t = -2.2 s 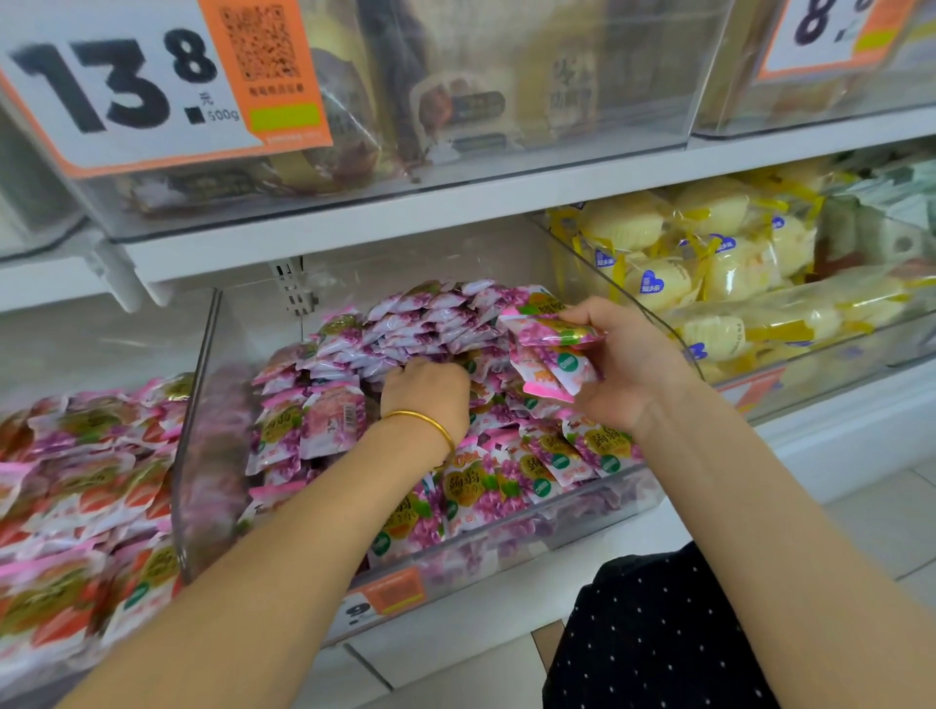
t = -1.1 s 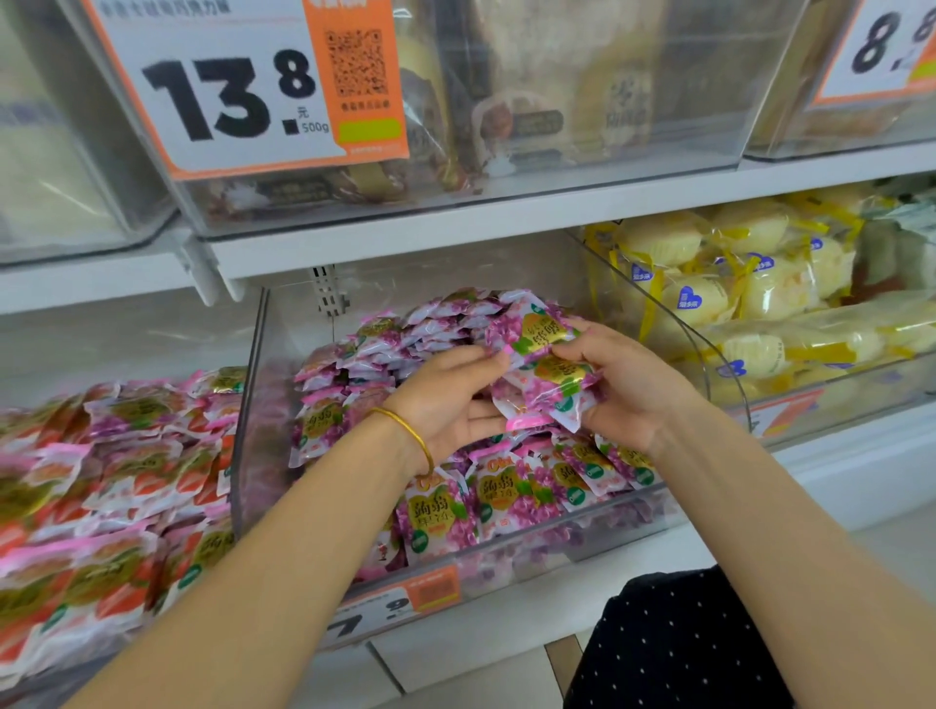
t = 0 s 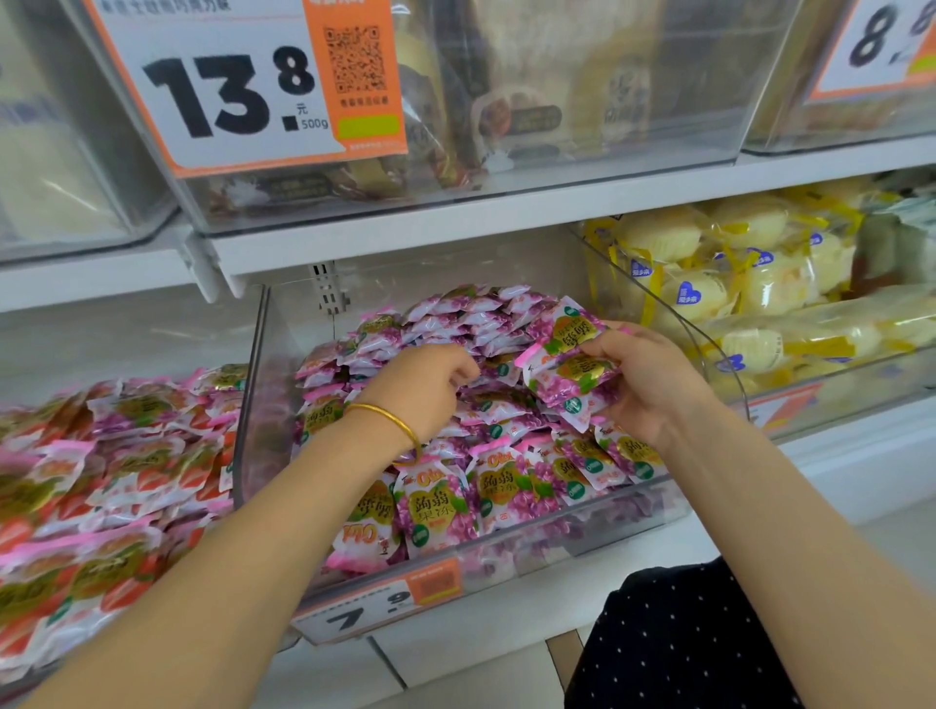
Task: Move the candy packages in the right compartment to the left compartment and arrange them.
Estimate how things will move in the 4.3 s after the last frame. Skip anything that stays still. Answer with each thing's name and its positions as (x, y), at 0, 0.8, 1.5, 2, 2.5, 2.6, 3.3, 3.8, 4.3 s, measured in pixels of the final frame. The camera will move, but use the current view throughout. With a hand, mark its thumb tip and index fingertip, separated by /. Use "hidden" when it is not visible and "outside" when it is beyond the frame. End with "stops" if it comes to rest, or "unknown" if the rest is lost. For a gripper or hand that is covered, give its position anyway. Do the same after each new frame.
bunch of purple candy packets: (567, 361) (537, 376) (538, 369) (533, 371) (593, 350) (590, 354) (585, 384) (591, 383) (602, 360)
purple candy packet: hidden hidden (450, 371) (474, 380) (490, 384) (499, 386) (530, 405) hidden hidden
left hand: (430, 379)/(473, 366) (409, 401)/(415, 370) (436, 365)/(460, 358) (482, 353)/(472, 365) (472, 353)/(466, 334) (478, 354)/(472, 335) (552, 430)/(538, 392) (560, 399)/(549, 357) (589, 362)/(580, 347)
right hand: (572, 351)/(568, 330) (541, 359)/(552, 347) (543, 355)/(553, 346) (543, 356)/(551, 341) (596, 334)/(604, 319) (594, 327)/(603, 316) (574, 336)/(571, 346) (610, 296)/(582, 281) (606, 305)/(574, 291)

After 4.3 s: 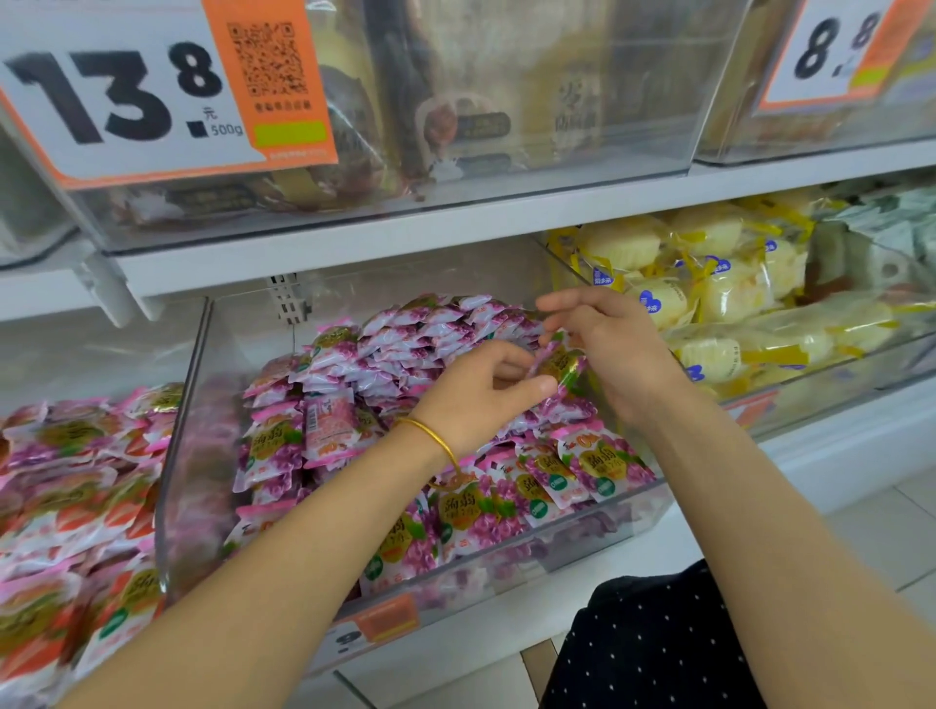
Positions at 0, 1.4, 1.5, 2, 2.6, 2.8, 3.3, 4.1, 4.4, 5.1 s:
small bunch of purple candy packets: (64, 434) (64, 434) (64, 434) (64, 434) (112, 429) (128, 422) (76, 371) (3, 389) outside (129, 473)
left hand: (550, 376)/(542, 359) (108, 437)/(114, 436) (35, 450)/(50, 442) outside (48, 429)/(66, 403) (61, 433)/(81, 404) (22, 387)/(19, 391) outside outside (51, 462)/(42, 436)
right hand: (567, 316)/(535, 303) (156, 407)/(120, 398) (82, 436)/(45, 436) (16, 486)/(80, 486) (140, 411)/(129, 418) (160, 411)/(161, 397) (34, 398)/(114, 361) (146, 457)/(159, 415) (174, 384)/(168, 385) (113, 424)/(86, 402)

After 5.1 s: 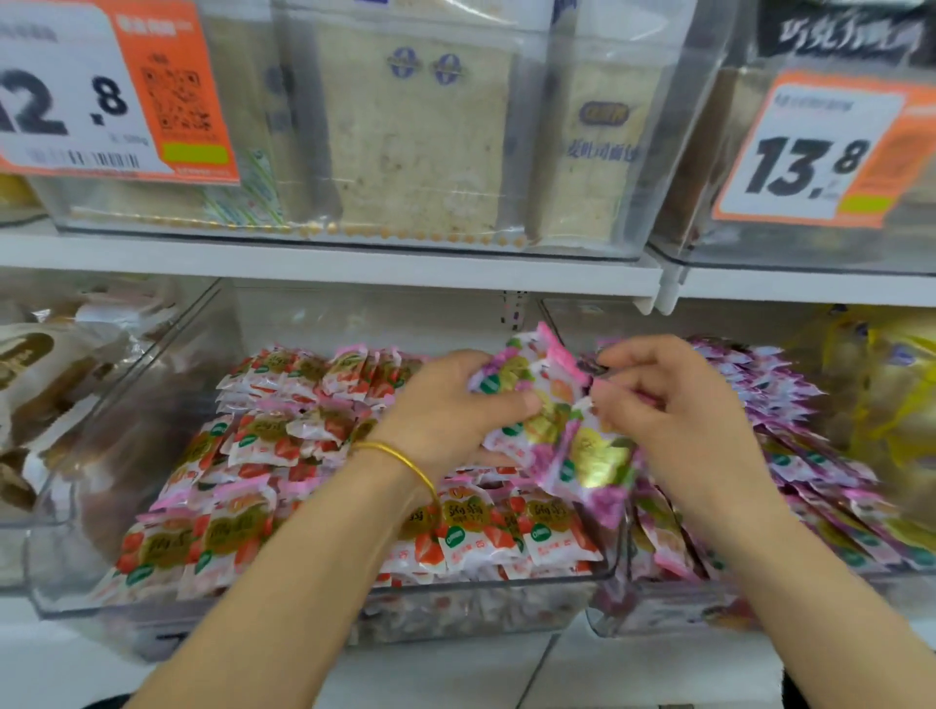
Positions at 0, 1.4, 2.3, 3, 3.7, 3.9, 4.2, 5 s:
small bunch of purple candy packets: (559, 420) (848, 469) (779, 457) hidden hidden hidden hidden hidden
purple grape jelly packet: hidden hidden hidden hidden (690, 408) (680, 427) (667, 429) hidden
left hand: (542, 397)/(535, 376) (724, 440)/(707, 391) (770, 460)/(730, 435) (663, 456)/(631, 434) (701, 362)/(697, 365) (673, 391)/(651, 364) (677, 432)/(642, 420) (663, 428)/(621, 418)
right hand: (590, 380)/(595, 360) (820, 410)/(815, 417) (781, 472)/(763, 434) (723, 434)/(696, 399) (702, 407)/(688, 380) (690, 414)/(688, 409) (671, 410)/(671, 398) (687, 431)/(655, 407)

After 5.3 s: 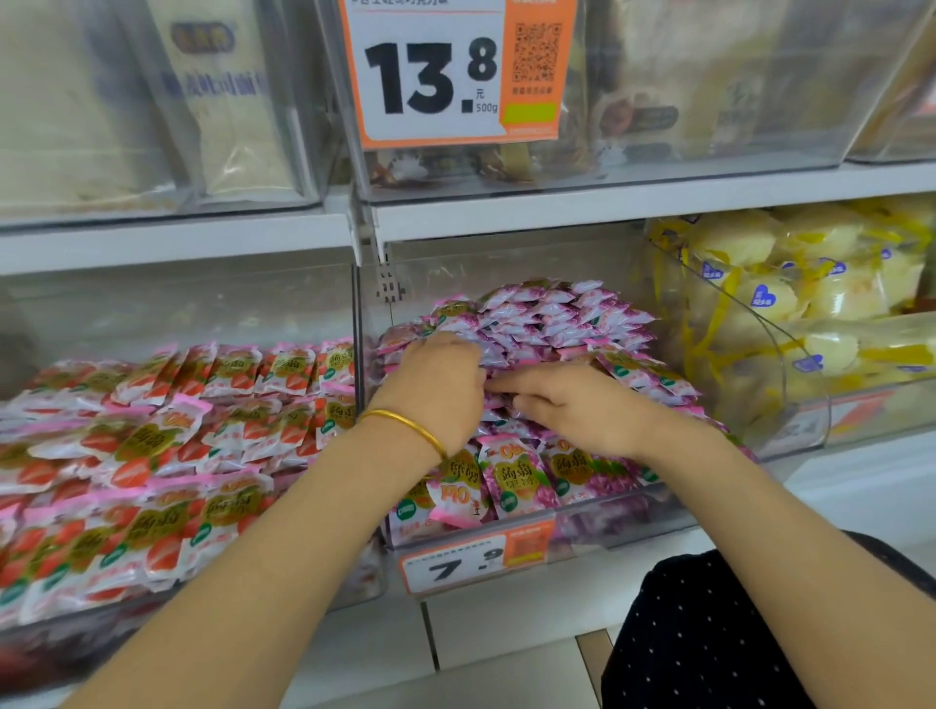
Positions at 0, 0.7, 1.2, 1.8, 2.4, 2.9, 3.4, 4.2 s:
clear bin of purple candy: (548, 402) (560, 402) (541, 375) (540, 382) (534, 376) stops
clear bin of red candy: (183, 453) (183, 453) (183, 453) (183, 453) (216, 442) (203, 435) (179, 435) (170, 439)
left hand: (473, 364)/(467, 364) (537, 520)/(524, 510) (511, 445)/(499, 444) (411, 478)/(419, 453) (72, 546)/(63, 514) (75, 460)/(56, 423) (107, 449)/(78, 415) (122, 423)/(138, 382)
right hand: (512, 395)/(479, 373) (574, 503)/(584, 503) (547, 440)/(552, 441) (477, 451)/(480, 425) (194, 595)/(233, 564) (143, 524)/(200, 511) (164, 504)/(213, 494) (133, 407)/(172, 409)

